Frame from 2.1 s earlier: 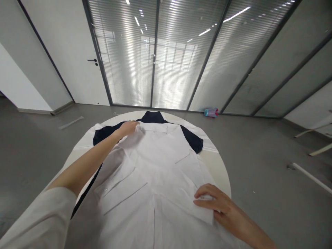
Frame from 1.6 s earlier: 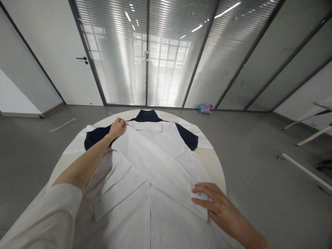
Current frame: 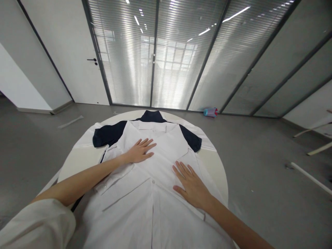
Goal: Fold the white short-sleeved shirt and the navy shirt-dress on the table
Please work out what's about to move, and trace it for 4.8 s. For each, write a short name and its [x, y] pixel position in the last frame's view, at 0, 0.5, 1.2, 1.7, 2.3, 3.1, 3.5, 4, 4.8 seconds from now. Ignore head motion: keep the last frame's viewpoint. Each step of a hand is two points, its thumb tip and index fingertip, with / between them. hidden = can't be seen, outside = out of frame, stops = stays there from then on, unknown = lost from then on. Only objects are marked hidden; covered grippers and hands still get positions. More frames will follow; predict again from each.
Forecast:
white short-sleeved shirt: [153, 176] [154, 176] [153, 176] [151, 176] [142, 181] [141, 181] [140, 180] [139, 180] [139, 177]
left hand: [153, 154]/[156, 145] [153, 154]/[156, 145] [218, 226]/[222, 221] [214, 228]/[205, 228] outside/[164, 248] outside outside outside [170, 229]/[167, 218]
right hand: [174, 187]/[172, 167] [194, 202]/[190, 181] [184, 139]/[185, 141] [180, 134]/[181, 137] [164, 126]/[164, 126] [155, 130]/[155, 130] [158, 129]/[157, 130] [153, 128]/[155, 130] [151, 127]/[155, 123]

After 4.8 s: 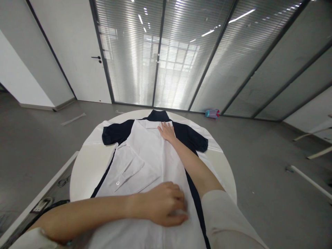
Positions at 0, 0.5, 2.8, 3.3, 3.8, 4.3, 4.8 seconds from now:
white short-sleeved shirt: [149, 176] [151, 174] [161, 180] [161, 181] [162, 180] [163, 180] [163, 176]
left hand: [185, 226]/[181, 216] [194, 229]/[201, 196] outside outside outside [167, 188]/[167, 167] [156, 143]/[157, 145]
right hand: [158, 127]/[161, 123] [156, 128]/[160, 123] [153, 126]/[155, 127] [157, 129]/[157, 128] [156, 129]/[159, 127] [158, 161]/[154, 153] [163, 162]/[159, 154]

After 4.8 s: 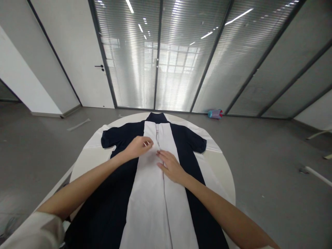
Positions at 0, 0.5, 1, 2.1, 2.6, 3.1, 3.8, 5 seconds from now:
white short-sleeved shirt: [158, 177] [158, 176] [158, 175] [159, 177] [159, 178] [158, 179] [158, 185] [158, 158]
left hand: [151, 144]/[153, 147] [157, 130]/[154, 130] [156, 128]/[155, 129] [160, 142]/[161, 135] [165, 192]/[172, 170] outside/[185, 238] [122, 225]/[140, 228] [144, 154]/[139, 161]
right hand: [158, 163]/[155, 155] [159, 130]/[161, 129] [158, 129]/[159, 131] [160, 132]/[158, 128] [161, 143]/[160, 138] [150, 142]/[149, 137] [175, 168]/[170, 169] [178, 159]/[180, 164]

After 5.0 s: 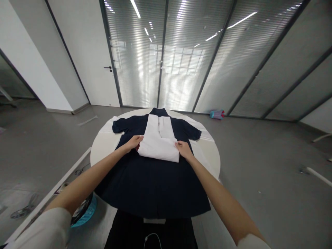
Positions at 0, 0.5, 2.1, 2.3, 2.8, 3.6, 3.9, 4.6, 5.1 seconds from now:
left hand: [147, 135]/[143, 141] [141, 154]/[139, 159] [149, 139]/[145, 148] [147, 136]/[146, 145] [143, 151]/[141, 156] [144, 150]/[142, 144] [142, 152]/[143, 151] [157, 155]/[158, 143] [156, 156]/[157, 143]
right hand: [174, 141]/[176, 146] [176, 152]/[176, 160] [173, 145]/[173, 150] [173, 145]/[173, 149] [177, 150]/[177, 157] [176, 153]/[177, 152] [178, 154]/[178, 155] [161, 152]/[165, 143] [164, 154]/[168, 144]

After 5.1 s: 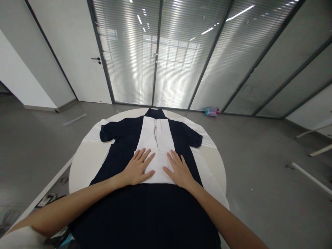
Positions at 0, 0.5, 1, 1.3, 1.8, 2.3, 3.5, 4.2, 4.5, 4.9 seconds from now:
white short-sleeved shirt: [156, 152] [156, 152] [156, 152] [156, 152] [156, 153] [156, 154] [156, 159] stops
left hand: [153, 171]/[155, 154] [153, 174]/[155, 156] [153, 163]/[153, 149] [155, 151]/[149, 154] [147, 128]/[143, 128] [152, 118]/[148, 118] [141, 135]/[143, 136] [153, 142]/[155, 136] [140, 154]/[142, 149] [141, 152]/[142, 148]
right hand: [163, 167]/[167, 154] [163, 171]/[166, 155] [164, 169]/[166, 155] [172, 155]/[172, 154] [171, 135]/[171, 135] [164, 118]/[166, 116] [172, 140]/[169, 143] [160, 145]/[162, 136] [170, 169]/[166, 160] [171, 175]/[166, 166]

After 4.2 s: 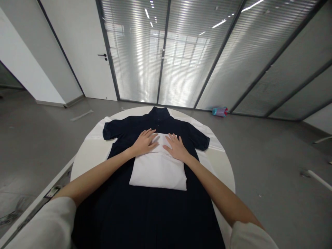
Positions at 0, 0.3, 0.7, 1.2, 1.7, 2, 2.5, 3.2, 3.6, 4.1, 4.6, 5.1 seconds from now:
white short-sleeved shirt: [159, 163] [159, 162] [159, 161] [159, 161] [160, 156] [160, 156] [159, 161] [160, 160] [160, 146] [158, 141] stops
left hand: [157, 143]/[158, 136] [142, 156]/[144, 150] [143, 153]/[144, 149] [133, 173]/[146, 167] [133, 171]/[143, 169] [135, 161]/[141, 159] [132, 171]/[148, 163] [134, 174]/[146, 166] [140, 149]/[143, 151] [145, 139]/[142, 135] [143, 137]/[142, 128] [157, 137]/[158, 133]
right hand: [163, 146]/[165, 137] [173, 173]/[169, 163] [174, 179]/[169, 170] [180, 192]/[176, 181] [183, 179]/[180, 174] [182, 176]/[177, 163] [185, 170]/[173, 164] [184, 169]/[173, 162] [179, 147]/[177, 150] [175, 138]/[175, 142] [175, 139]/[179, 133] [159, 136]/[160, 130]

